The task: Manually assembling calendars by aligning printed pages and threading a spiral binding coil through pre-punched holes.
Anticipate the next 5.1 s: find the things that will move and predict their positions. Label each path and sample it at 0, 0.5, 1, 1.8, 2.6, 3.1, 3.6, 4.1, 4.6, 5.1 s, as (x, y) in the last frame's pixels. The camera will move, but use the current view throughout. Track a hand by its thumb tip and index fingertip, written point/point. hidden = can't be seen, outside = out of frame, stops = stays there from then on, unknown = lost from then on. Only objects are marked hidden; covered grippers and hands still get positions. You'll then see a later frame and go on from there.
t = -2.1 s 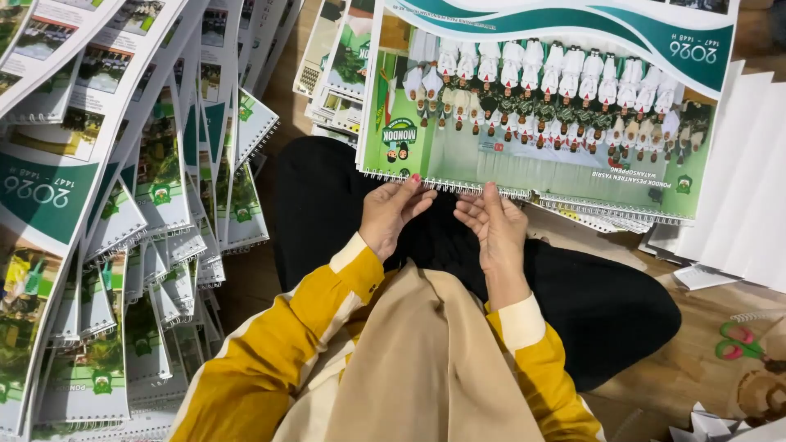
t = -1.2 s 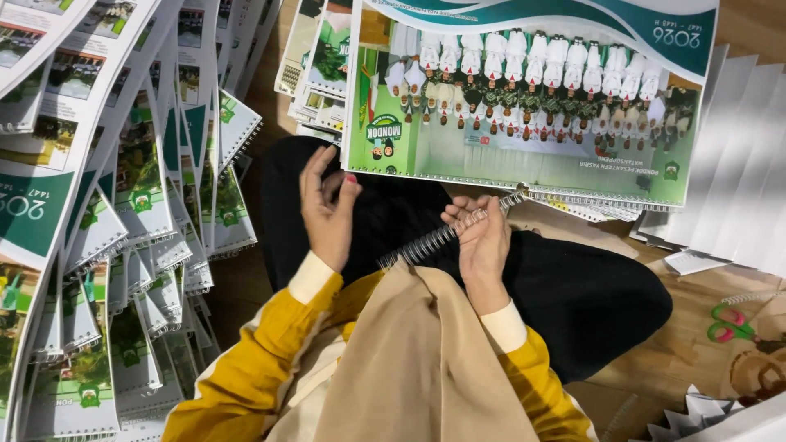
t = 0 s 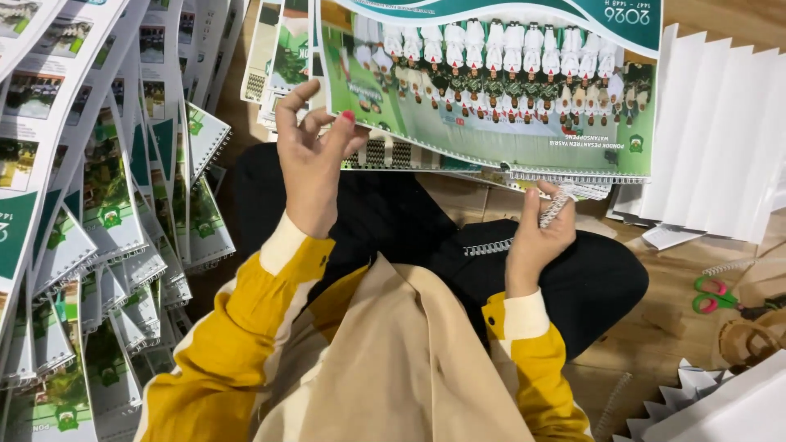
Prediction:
green 2026 calendar with group photo: (489, 71) (489, 60) (486, 62) (464, 75) stops
white spiral binding coil: (528, 233) (544, 236) (581, 241) (529, 231) (536, 225) (541, 226) (544, 231) (555, 232) (552, 228) (563, 226)
white spiral binding coil: (577, 177) (577, 177) (577, 177) (555, 185) (553, 186) (553, 187) (546, 189) (549, 184) (552, 183) (556, 185)
left hand: (349, 115)/(317, 86) (344, 100)/(312, 62) (333, 123)/(308, 77) (488, 175)/(481, 182) (493, 177)/(486, 184) (501, 183)/(489, 187) (493, 184)/(483, 185) (503, 175)/(485, 183) (513, 175)/(500, 183) (514, 178)/(498, 182)
right hand: (537, 191)/(542, 186) (558, 192)/(564, 187) (611, 197)/(612, 195) (559, 177)/(553, 197) (569, 183)/(565, 198) (584, 181)/(574, 198) (574, 187)/(574, 199) (599, 194)/(588, 204) (590, 180)/(576, 196) (615, 184)/(603, 203)

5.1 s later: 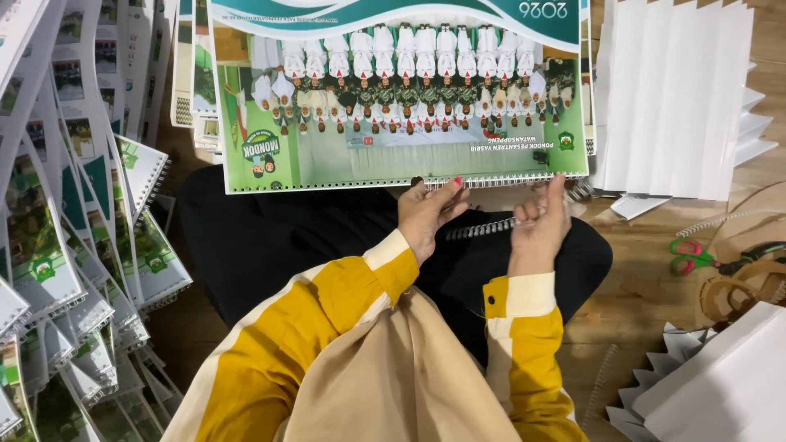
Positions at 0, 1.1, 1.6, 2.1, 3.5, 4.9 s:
green 2026 calendar with group photo: (398, 81) (398, 83) (393, 82) (393, 82) (391, 68) (366, 64)
white spiral binding coil: (516, 221) (537, 218) (524, 241) hidden hidden (612, 316)
white spiral binding coil: (504, 180) (503, 186) (494, 206) hidden hidden hidden
left hand: (459, 179)/(447, 183) (464, 176)/(435, 188) (463, 200)/(453, 189) (289, 232)/(288, 207) (460, 137)/(487, 110) (421, 141)/(440, 112)
right hand: (561, 174)/(553, 194) (578, 172)/(581, 183) (555, 186)/(550, 198) (696, 281)/(735, 274) (629, 130)/(613, 117) (559, 148)/(516, 154)

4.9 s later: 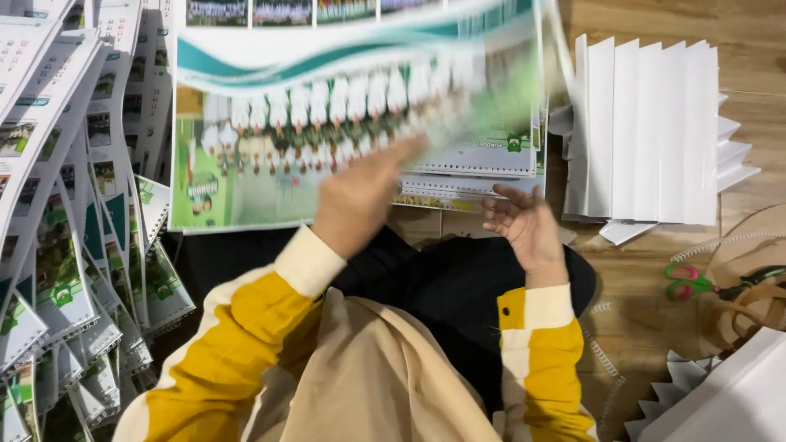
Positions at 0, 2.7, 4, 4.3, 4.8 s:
green 2026 calendar with group photo: (356, 108) (405, 146) (386, 137) stops
left hand: (394, 171)/(409, 146) (239, 91)/(228, 101) (268, 234)/(234, 198) (265, 233)/(229, 199) (255, 225)/(208, 200)
right hand: (538, 183)/(500, 188) (560, 128)/(578, 135) (534, 219)/(547, 201) (525, 219)/(538, 195) (529, 219)/(555, 192)

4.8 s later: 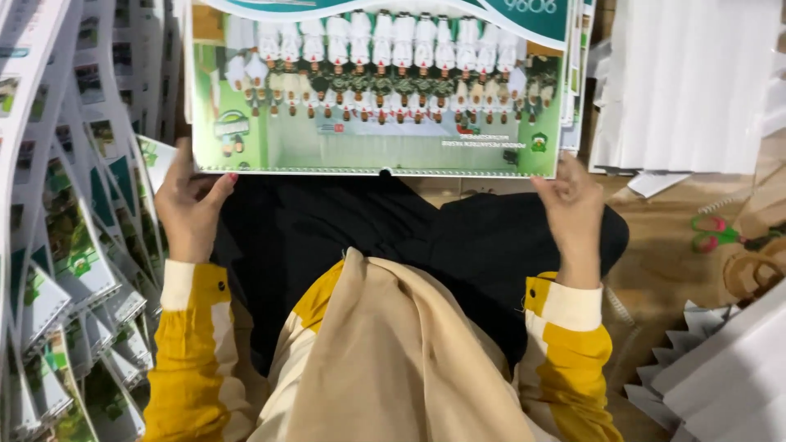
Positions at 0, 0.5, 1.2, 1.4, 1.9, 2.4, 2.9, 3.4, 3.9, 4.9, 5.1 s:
white spiral binding coil: hidden (611, 309) (643, 261) (518, 267) (442, 222) (405, 212) hidden hidden hidden hidden hidden
white spiral binding coil: hidden hidden (675, 320) (541, 269) (498, 262) (472, 246) (483, 221) (477, 201) (466, 188) (461, 183) (461, 183)
left hand: (231, 175)/(175, 143) (328, 218)/(316, 187) (431, 253)/(438, 230) (484, 276)/(488, 222) (432, 232)/(440, 216) (451, 225)/(451, 211) (460, 216)/(459, 209) (432, 195)/(435, 188) (420, 183)/(421, 185) (415, 178)/(412, 181) (416, 178)/(412, 181)
right hand: (540, 180)/(573, 150) (598, 278)/(604, 276) (658, 294)/(669, 261) (552, 272)/(551, 232) (492, 253)/(494, 243) (466, 230)/(464, 220) (490, 220)/(490, 208) (507, 199)/(487, 197) (502, 185)/(482, 192) (494, 179)/(486, 192) (493, 180)/(485, 191)

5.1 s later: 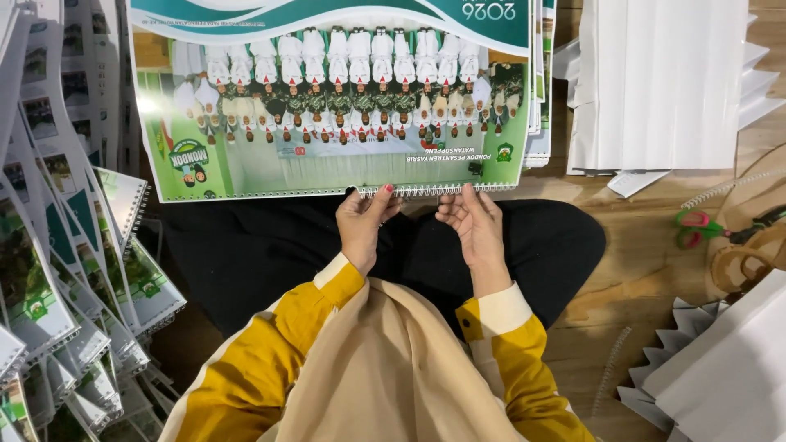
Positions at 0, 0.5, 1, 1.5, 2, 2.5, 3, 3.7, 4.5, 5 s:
left hand: (388, 187)/(386, 190) (391, 187)/(386, 192) (389, 187)/(384, 193) (389, 185)/(384, 192) (400, 188)/(382, 190) (398, 184)/(390, 190) (410, 190)/(402, 191) (427, 186)/(421, 187) (441, 185)/(437, 190) (432, 187)/(429, 189)
right hand: (467, 184)/(460, 196) (468, 185)/(465, 191) (475, 185)/(472, 189) (475, 182)/(475, 187) (475, 182)/(482, 191) (469, 186)/(470, 184) (455, 186)/(461, 190) (454, 186)/(457, 178) (458, 190)/(462, 183) (459, 184)/(463, 186)

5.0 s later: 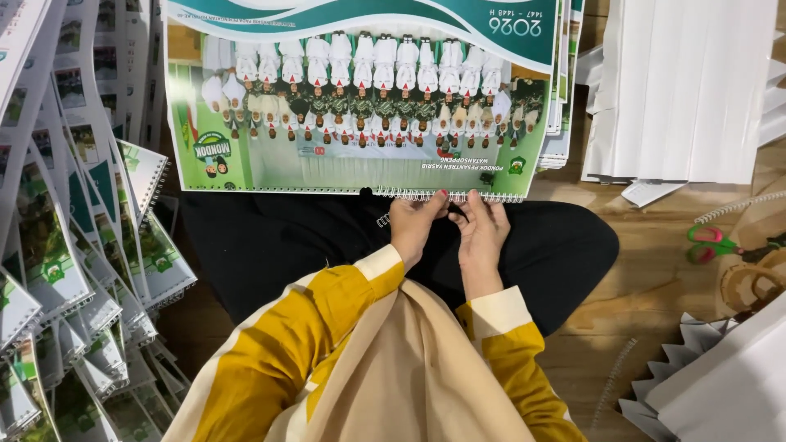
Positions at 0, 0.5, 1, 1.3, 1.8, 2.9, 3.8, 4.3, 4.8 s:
green 2026 calendar with group photo: (359, 88) (365, 88) (362, 88) (376, 86) (363, 80) stops
white spiral binding coil: (448, 195) (454, 198) (453, 198) (480, 196) (495, 38) (501, 54) (509, 175) (486, 188) (482, 184)
left hand: (446, 194)/(443, 196) (452, 197)/(448, 197) (449, 194)/(449, 203) (451, 248)/(449, 232) (439, 102)/(451, 77) (443, 114)/(450, 78) (455, 189)/(468, 157) (473, 194)/(473, 181) (472, 188)/(471, 177)
right hand: (472, 193)/(477, 195) (481, 195)/(485, 189) (485, 193)/(495, 195) (514, 193)/(516, 194) (525, 189)/(531, 157) (514, 186)/(514, 165) (525, 183)/(529, 165) (511, 192)/(505, 188) (500, 190)/(497, 186)

